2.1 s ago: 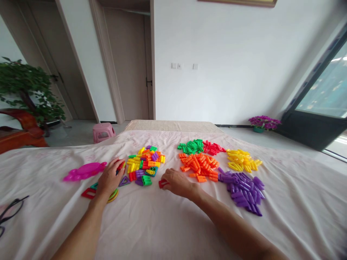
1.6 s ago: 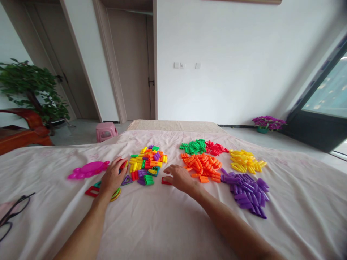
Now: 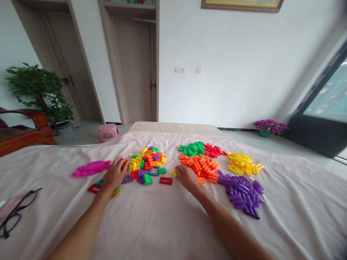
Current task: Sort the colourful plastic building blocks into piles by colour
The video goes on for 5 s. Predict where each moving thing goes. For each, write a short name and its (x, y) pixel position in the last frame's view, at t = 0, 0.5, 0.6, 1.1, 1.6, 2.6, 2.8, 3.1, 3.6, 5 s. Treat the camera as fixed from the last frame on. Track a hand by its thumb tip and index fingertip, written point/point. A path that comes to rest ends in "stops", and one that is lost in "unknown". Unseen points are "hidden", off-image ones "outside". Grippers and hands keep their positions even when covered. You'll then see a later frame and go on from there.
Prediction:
yellow building block: (175, 173) (177, 164) (179, 161) (177, 166) (220, 153) hidden hidden hidden hidden hidden
yellow building block: (164, 160) (164, 160) (164, 160) (164, 160) (164, 160) (163, 161) (166, 163) (181, 157) (229, 156) hidden
right hand: (177, 170)/(175, 171) (180, 164)/(177, 160) (182, 161)/(180, 156) (181, 165)/(177, 161) (224, 155)/(224, 150) (165, 165)/(161, 160) (165, 166)/(164, 161) (180, 160)/(179, 153) (227, 158)/(227, 152) (178, 179)/(170, 177)

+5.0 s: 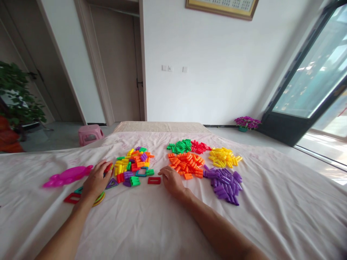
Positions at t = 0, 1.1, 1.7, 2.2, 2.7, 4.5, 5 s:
green building block: (150, 172) (165, 162) (173, 152) hidden hidden hidden hidden
right hand: (166, 177)/(158, 176) (166, 165)/(166, 163) (176, 154)/(172, 153) (135, 191)/(136, 178) (133, 188)/(136, 178) unknown

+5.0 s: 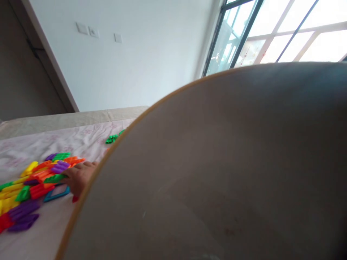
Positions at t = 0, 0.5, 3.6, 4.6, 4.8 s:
green three-prong building block: hidden (65, 166) (128, 127) stops
orange building block: hidden hidden (59, 178) (54, 174) (49, 173)

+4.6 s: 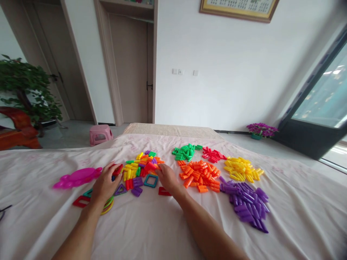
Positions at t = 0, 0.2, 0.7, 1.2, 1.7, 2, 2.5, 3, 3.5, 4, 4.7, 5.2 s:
orange building block: (152, 167) (152, 166) (146, 173) (172, 165) hidden hidden hidden hidden hidden hidden hidden hidden
red building block: hidden hidden hidden (140, 175) (141, 174) (145, 176) (170, 158) (212, 151) hidden hidden hidden hidden
purple building block: (154, 162) (154, 162) (154, 162) (154, 162) (154, 162) (154, 162) (154, 162) (154, 162) (154, 162) (165, 162) hidden hidden
left hand: (120, 173)/(119, 164) (124, 171)/(124, 163) (144, 174)/(143, 171) (138, 174)/(139, 169) (139, 176)/(139, 167) (142, 177)/(142, 167) (119, 167)/(119, 159) (111, 171)/(112, 165) stops
right hand: (156, 170)/(157, 174) (157, 170)/(159, 175) (149, 177)/(151, 181) (175, 166)/(175, 169) (191, 160)/(189, 161) (155, 179)/(152, 176) (174, 161)/(175, 165) (209, 150)/(210, 150) (154, 165)/(152, 158) (164, 166)/(164, 165) (226, 178)/(225, 173) (143, 188)/(138, 182)

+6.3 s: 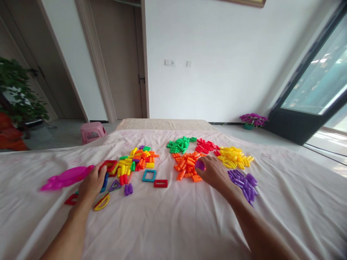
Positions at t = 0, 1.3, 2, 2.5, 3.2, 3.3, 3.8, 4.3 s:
yellow building block: (150, 165) (156, 161) hidden hidden (225, 151) hidden hidden hidden
right hand: (198, 167)/(199, 164) (158, 164)/(157, 160) (211, 170)/(214, 163) (221, 173)/(218, 169) (224, 157)/(222, 156) (221, 155)/(220, 154) (205, 148)/(202, 147) (149, 162)/(150, 157)

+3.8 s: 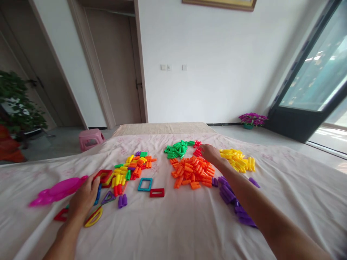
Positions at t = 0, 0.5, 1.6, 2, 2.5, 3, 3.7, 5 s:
orange building block: (141, 163) (144, 166) (179, 159) hidden hidden hidden hidden hidden
orange building block: hidden hidden (137, 172) (138, 169) (142, 169) (186, 154) hidden hidden
right hand: (203, 152)/(200, 151) (145, 170)/(147, 164) (179, 163)/(175, 159) (140, 178)/(136, 168) (145, 174)/(143, 167) (186, 158)/(186, 150) (147, 167)/(141, 159) (151, 161)/(146, 155)

